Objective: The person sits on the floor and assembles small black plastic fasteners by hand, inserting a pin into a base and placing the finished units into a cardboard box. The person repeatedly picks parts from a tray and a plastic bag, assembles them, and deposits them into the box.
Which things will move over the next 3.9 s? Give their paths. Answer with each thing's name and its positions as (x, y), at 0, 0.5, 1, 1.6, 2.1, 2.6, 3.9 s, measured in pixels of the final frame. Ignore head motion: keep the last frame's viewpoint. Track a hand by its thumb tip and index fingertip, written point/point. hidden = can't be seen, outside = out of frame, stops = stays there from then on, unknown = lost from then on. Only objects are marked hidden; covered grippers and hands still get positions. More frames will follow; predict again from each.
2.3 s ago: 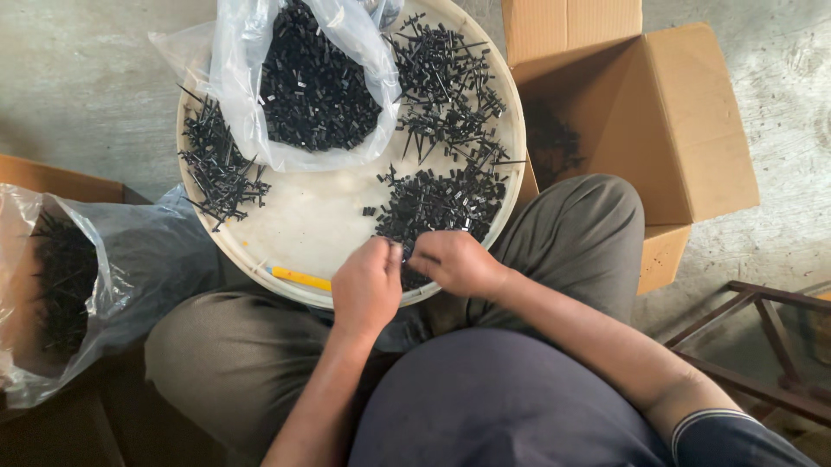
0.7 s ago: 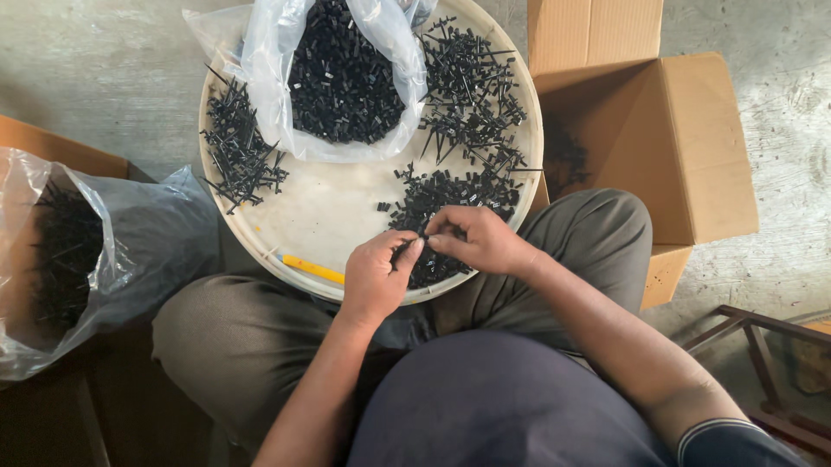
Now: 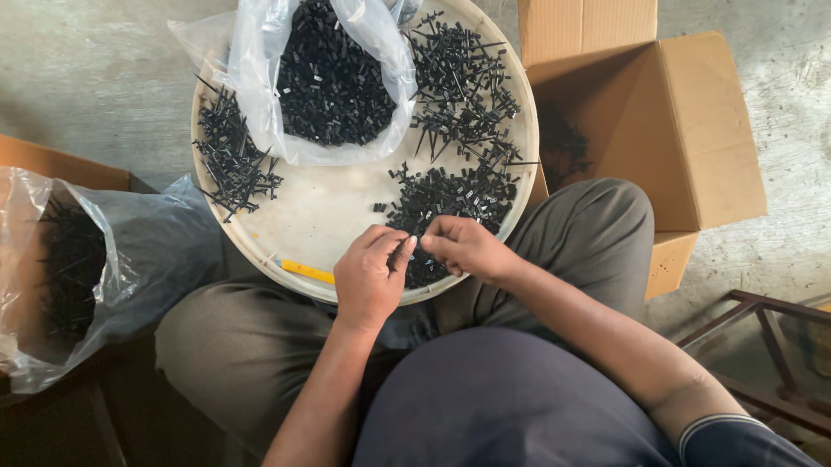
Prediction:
bunch of black plastic fasteners: (395, 254) (385, 248) (400, 262) (391, 254) (397, 264) (408, 267) (362, 252)
left hand: (412, 240)/(403, 239) (401, 236)/(407, 245) (424, 253)/(417, 248) (410, 244)/(410, 238) (415, 249)/(413, 242) (418, 263)/(413, 264) (380, 241)/(388, 231)
right hand: (424, 243)/(426, 249) (452, 222)/(447, 224) (431, 233)/(428, 235) (438, 227)/(428, 219) (447, 211)/(443, 225) (420, 269)/(426, 271) (422, 194)/(428, 193)

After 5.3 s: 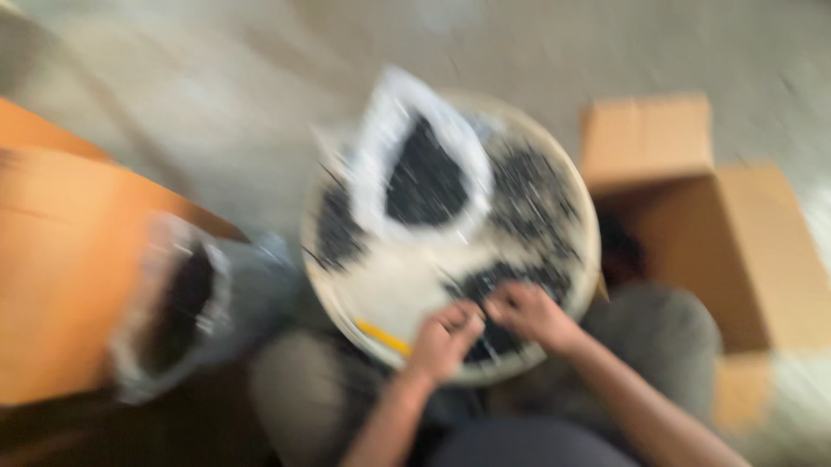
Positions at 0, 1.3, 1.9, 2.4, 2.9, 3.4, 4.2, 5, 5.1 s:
bunch of black plastic fasteners: hidden (445, 304) (473, 316) (473, 312) (445, 304) (432, 302) (456, 309) (468, 312) (468, 312)
black plastic pin: hidden (463, 270) (463, 270) (463, 270) (463, 270) (463, 270) (491, 293) hidden hidden
left hand: (479, 319)/(481, 318) (464, 290)/(461, 314) (495, 305)/(480, 311) (491, 302)/(478, 307) (441, 283)/(447, 285) (444, 287)/(441, 286) (480, 299)/(473, 296) stops
right hand: (489, 310)/(492, 312) (503, 309)/(510, 309) (493, 298)/(499, 309) (491, 316)/(494, 324) (518, 284)/(513, 287) (473, 267)/(491, 271) (502, 286)/(505, 298) (513, 284)/(510, 288) (504, 289)/(504, 297)

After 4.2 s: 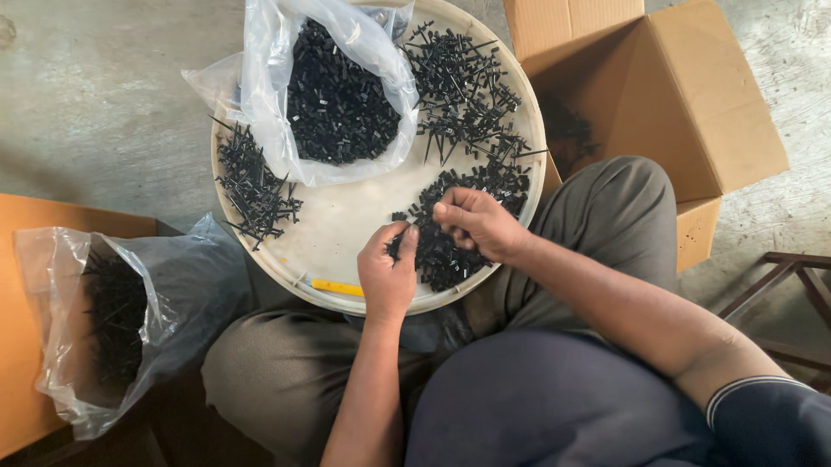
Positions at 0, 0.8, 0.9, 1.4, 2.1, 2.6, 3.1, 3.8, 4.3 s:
bunch of black plastic fasteners: (395, 244) (407, 244) (408, 244) (412, 248) (379, 242) (396, 242) (403, 247) (383, 242) (365, 244)
left hand: (416, 227)/(410, 225) (422, 227)/(414, 228) (422, 228)/(414, 229) (426, 235)/(420, 234) (395, 223)/(401, 232) (412, 223)/(405, 231) (423, 227)/(411, 235) (394, 227)/(398, 245) (357, 227)/(360, 225)
right hand: (437, 207)/(443, 218) (449, 201)/(447, 206) (441, 209)/(442, 217) (439, 242)/(447, 231) (437, 224)/(446, 231) (438, 214)/(432, 210) (437, 198)/(443, 212) (426, 248)/(437, 242) (471, 199)/(460, 188)

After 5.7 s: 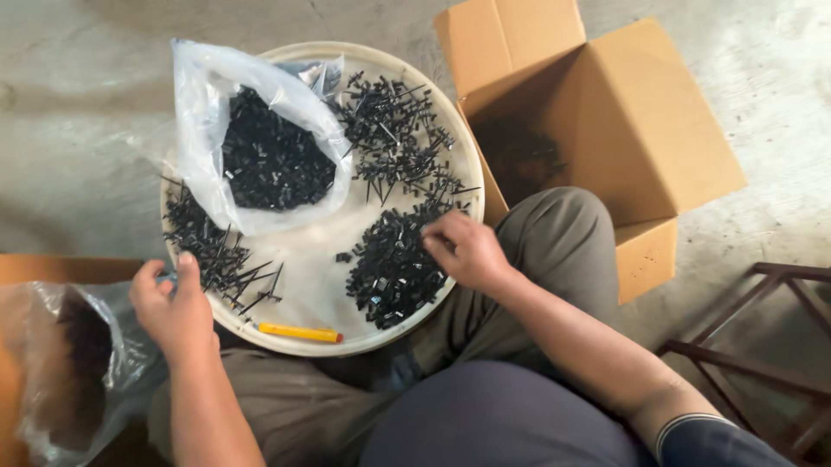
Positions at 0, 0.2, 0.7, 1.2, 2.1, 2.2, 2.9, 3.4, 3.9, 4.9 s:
small bunch of black plastic fasteners: hidden hidden hidden hidden hidden hidden (384, 258) (350, 249) (366, 245) (347, 251)
left hand: (192, 255)/(169, 260) (277, 272)/(259, 264) (374, 273)/(354, 252) (426, 381)/(411, 369) (428, 372)/(394, 357) (448, 365)/(423, 345) (394, 272)/(379, 254) (354, 251)/(352, 251) (360, 249)/(356, 250) (358, 242)/(353, 257)
right hand: (428, 241)/(430, 233) (478, 184)/(479, 165) (430, 214)/(431, 204) (453, 240)/(450, 222) (451, 265)/(448, 252) (461, 241)/(460, 228) (402, 255)/(400, 244) (395, 224)/(389, 211) (386, 227)/(394, 227) (383, 267)/(391, 261)

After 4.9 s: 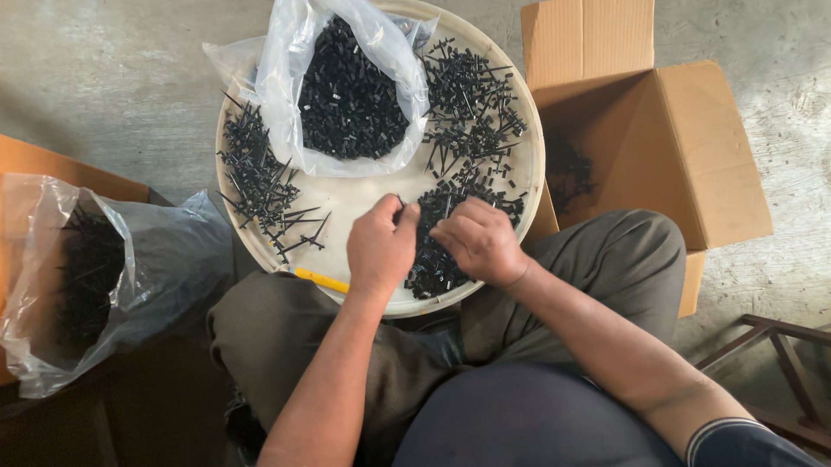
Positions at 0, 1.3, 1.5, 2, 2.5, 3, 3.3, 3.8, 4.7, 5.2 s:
small bunch of black plastic fasteners: (399, 213) (445, 224) (432, 218) (379, 202) (388, 217) (427, 225) (417, 216) (421, 215) (403, 213) (426, 217)
left hand: (414, 206)/(401, 220) (450, 227)/(442, 222) (436, 215)/(428, 214) (394, 197)/(392, 220) (416, 210)/(395, 233) (443, 225)/(437, 216) (431, 209)/(430, 212) (432, 209)/(425, 208) (423, 200)/(416, 217) (436, 209)/(419, 222)
right hand: (436, 236)/(446, 232) (452, 193)/(453, 212) (462, 212)/(453, 214) (459, 218)/(460, 216) (441, 212)/(450, 197) (450, 196)/(457, 204) (445, 210)/(448, 216) (465, 202)/(460, 210) (453, 212)/(445, 211) (459, 211)/(449, 215)

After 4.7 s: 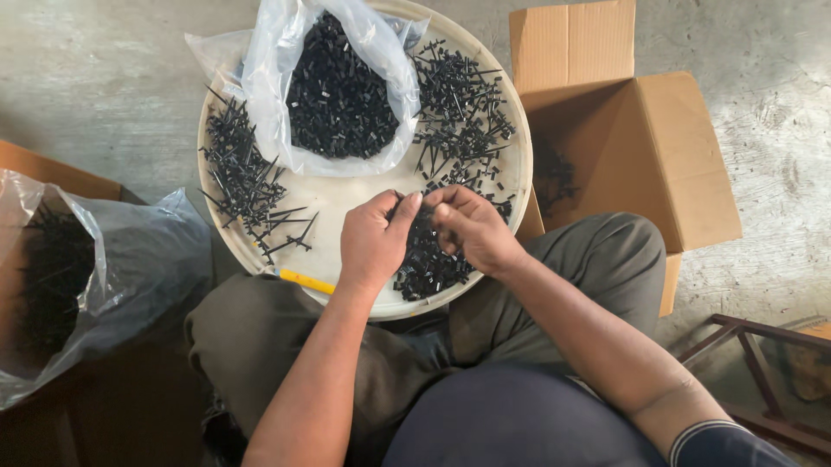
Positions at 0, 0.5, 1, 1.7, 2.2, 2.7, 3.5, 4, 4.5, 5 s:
small bunch of black plastic fasteners: (396, 208) (420, 212) (406, 213) (372, 200) (386, 206) (406, 209) (405, 206) (400, 207) (394, 208) (407, 206)
left hand: (418, 195)/(409, 212) (430, 204)/(413, 217) (413, 214)/(401, 232) (394, 188)/(394, 194) (401, 196)/(410, 186) (422, 215)/(410, 199) (415, 197)/(412, 199) (409, 197)/(402, 202) (406, 197)/(402, 203) (418, 202)/(417, 206)
right hand: (445, 209)/(437, 207) (451, 207)/(441, 211) (420, 243)/(434, 240) (470, 185)/(480, 184) (446, 182)/(455, 169) (425, 195)/(433, 190) (443, 200)/(435, 193) (447, 200)/(441, 197) (456, 189)/(454, 190) (431, 206)/(436, 208)

